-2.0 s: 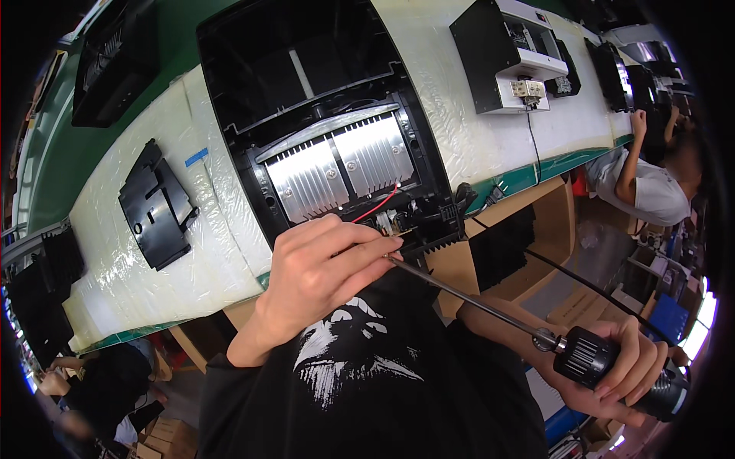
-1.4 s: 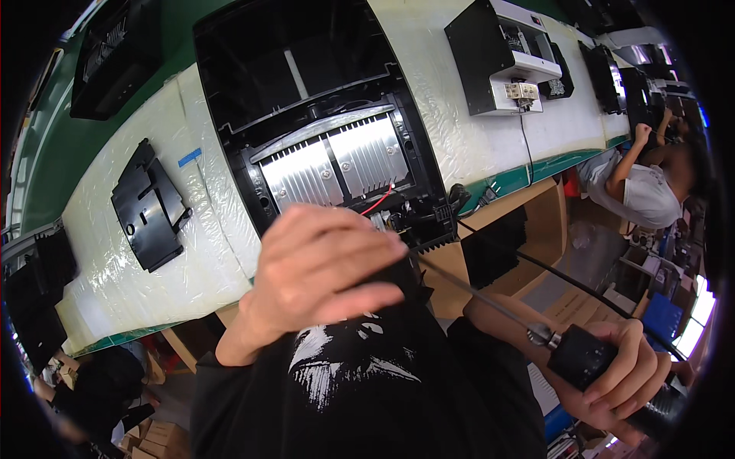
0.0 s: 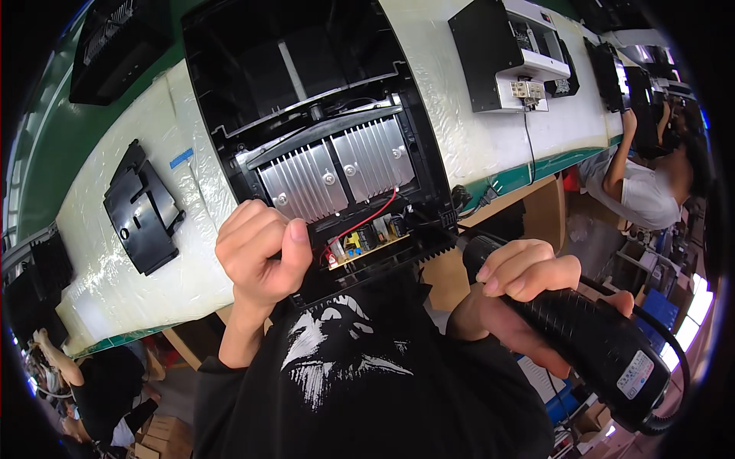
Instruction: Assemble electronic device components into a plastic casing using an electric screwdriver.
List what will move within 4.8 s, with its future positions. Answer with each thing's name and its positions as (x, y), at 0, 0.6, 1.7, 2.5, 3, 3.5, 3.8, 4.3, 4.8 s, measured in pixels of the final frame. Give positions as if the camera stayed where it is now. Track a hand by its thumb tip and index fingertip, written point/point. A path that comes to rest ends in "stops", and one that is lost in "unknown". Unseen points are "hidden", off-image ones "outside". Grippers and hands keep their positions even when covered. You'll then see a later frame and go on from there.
black plastic device casing with heat sinks: (318, 132) (318, 132) (312, 126) (328, 115) stops
black corded electric screwdriver: (551, 316) (607, 351) (603, 25) (579, 448) (412, 400) (398, 386) (390, 384) (379, 376) (372, 393)
left hand: (298, 219)/(286, 245) (254, 220)/(273, 225) (260, 214)/(226, 147) (284, 195)/(273, 148) (284, 197)/(275, 149) (284, 196)/(276, 150) (287, 195)/(278, 157) (287, 197)/(277, 180) (285, 195)/(282, 172)
right hand: (553, 401)/(560, 285) (614, 440)/(680, 365) (613, 5)/(601, 5) unknown

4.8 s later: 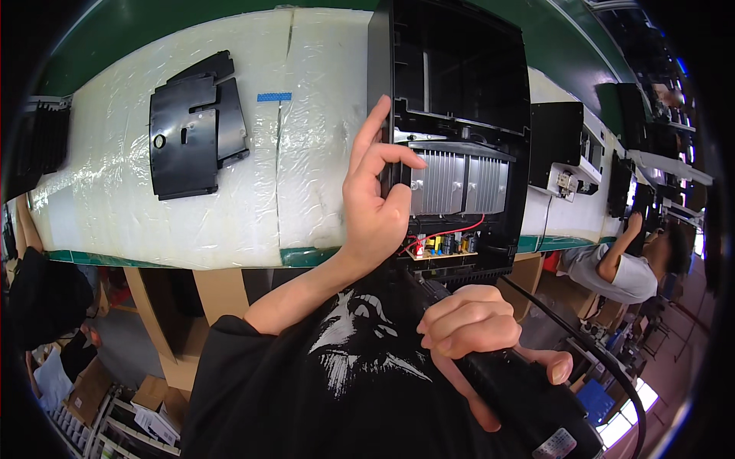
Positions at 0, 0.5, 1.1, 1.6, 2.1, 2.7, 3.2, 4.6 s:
black plastic device casing with heat sinks: (456, 138) (460, 144) (422, 165) (415, 160) (432, 170) (431, 165) (428, 164) (422, 164)
black corded electric screwdriver: (488, 361) (595, 381) (637, 290) (651, 224) (649, 203) (674, 247) (669, 253) (603, 200)
left hand: (395, 185)/(417, 166) (392, 187)/(415, 163) (335, 215)/(347, 189) (328, 213)/(342, 190) (343, 221)/(359, 208) (345, 219)/(363, 211) (344, 225)/(355, 216) (345, 226)/(347, 232)
right hand: (540, 394)/(456, 350) (595, 446)/(645, 388) (644, 327)/(644, 276) (669, 246)/(650, 205) (664, 207)/(639, 190) unknown

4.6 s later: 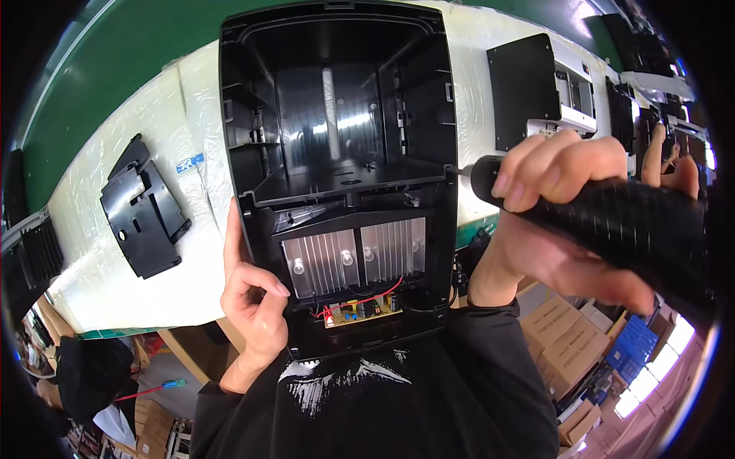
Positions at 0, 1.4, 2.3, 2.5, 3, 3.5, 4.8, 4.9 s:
black plastic device casing with heat sinks: (345, 187) (339, 180) (361, 181) (375, 200) (370, 220) (365, 222) stops
black corded electric screwdriver: (586, 212) (660, 249) (694, 195) hidden hidden hidden hidden (685, 353)
left hand: (277, 282)/(276, 292) (269, 282)/(263, 275) (268, 267)/(277, 260) (260, 234)/(277, 211) (271, 233)/(288, 194) (273, 237)/(284, 204) stops
right hand: (636, 354)/(687, 160) (668, 292)/(659, 224) unknown

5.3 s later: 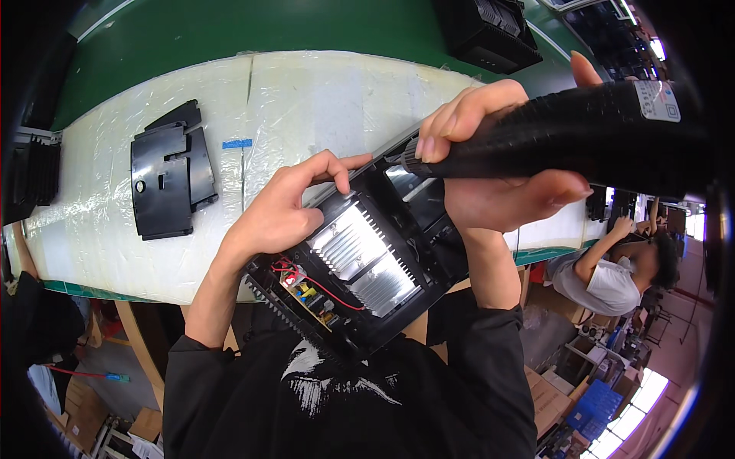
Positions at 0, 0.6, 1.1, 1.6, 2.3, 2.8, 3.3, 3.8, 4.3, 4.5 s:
black plastic device casing with heat sinks: (386, 223) (386, 228) (386, 227) (396, 214) (414, 188) (441, 191) (427, 191) (418, 190) stops
black corded electric screwdriver: (540, 135) (517, 119) (522, 110) (633, 290) (610, 298) (633, 190) (637, 295) (586, 402) (575, 350) (567, 346)
left hand: (313, 216)/(335, 192) (310, 216)/(330, 196) (312, 212)/(334, 187) (318, 176)/(383, 143) (472, 133)/(479, 159) (470, 264)/(493, 259) (408, 322)/(424, 301) (388, 319)/(407, 296) stops
right hand: (605, 227)/(494, 118) (540, 161)/(451, 101) (534, 169)/(510, 34) (649, 371)/(697, 302) (614, 327)/(611, 276) (647, 189)/(641, 177) (671, 314)/(653, 286) (605, 423)/(602, 401) (589, 403)/(580, 347) (582, 400)/(582, 329)

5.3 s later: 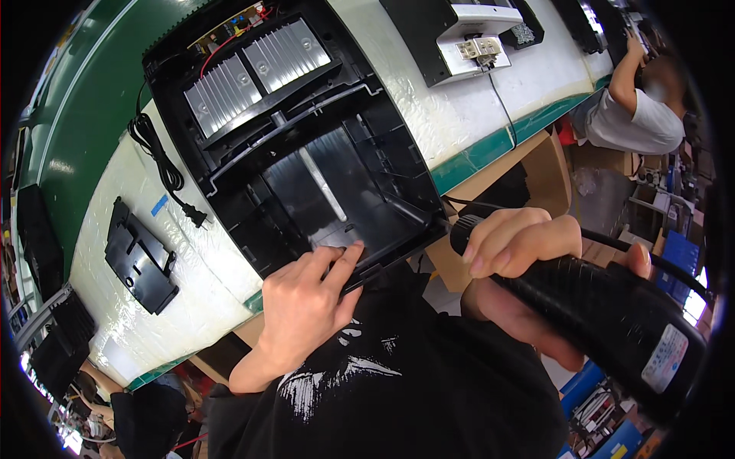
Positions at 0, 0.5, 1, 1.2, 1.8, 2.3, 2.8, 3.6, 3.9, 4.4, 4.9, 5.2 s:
black plastic device casing with heat sinks: (295, 134) (292, 134) (291, 132) (289, 130) (292, 136) (291, 134) (290, 141) (277, 143) (279, 144) (271, 142) stops
black corded electric screwdriver: (557, 287) (571, 256) (671, 171) (651, 120) hidden hidden (582, 427) (391, 412) (390, 412) (380, 402) (305, 427) (307, 456)
left hand: (351, 287)/(358, 247) (348, 279)/(355, 250) (346, 285)/(335, 271) (348, 285)/(338, 271) (347, 280)/(340, 266) (352, 262)/(329, 255) (352, 259)/(336, 244) (348, 263)/(334, 246) (350, 264)/(338, 248) (351, 266)/(339, 247) (375, 260)/(347, 252) (370, 254)/(344, 250)
right hand: (563, 400)/(663, 256) (605, 351)/(655, 187) (697, 259)/(681, 152) (687, 174)/(638, 86) unknown

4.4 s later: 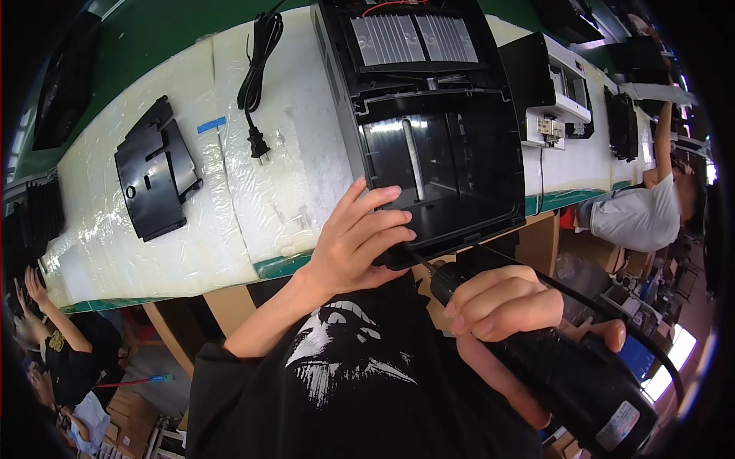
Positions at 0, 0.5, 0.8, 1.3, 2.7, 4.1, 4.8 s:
black plastic device casing with heat sinks: (425, 110) (420, 102) (419, 112) (443, 111) (450, 83) hidden hidden
black corded electric screwdriver: (528, 342) (495, 358) (491, 380) (649, 293) (561, 172) stops
left hand: (396, 261)/(407, 235) (424, 261)/(408, 243) (418, 256)/(407, 240) (386, 258)/(369, 244) (357, 124)/(347, 85) (302, 84)/(319, 70) (332, 89)/(347, 76)
right hand: (602, 366)/(494, 329) (520, 421)/(462, 348) (482, 451)/(552, 363) (686, 319)/(691, 265) (536, 218)/(535, 173) (314, 163)/(328, 134) (362, 105)/(366, 102)

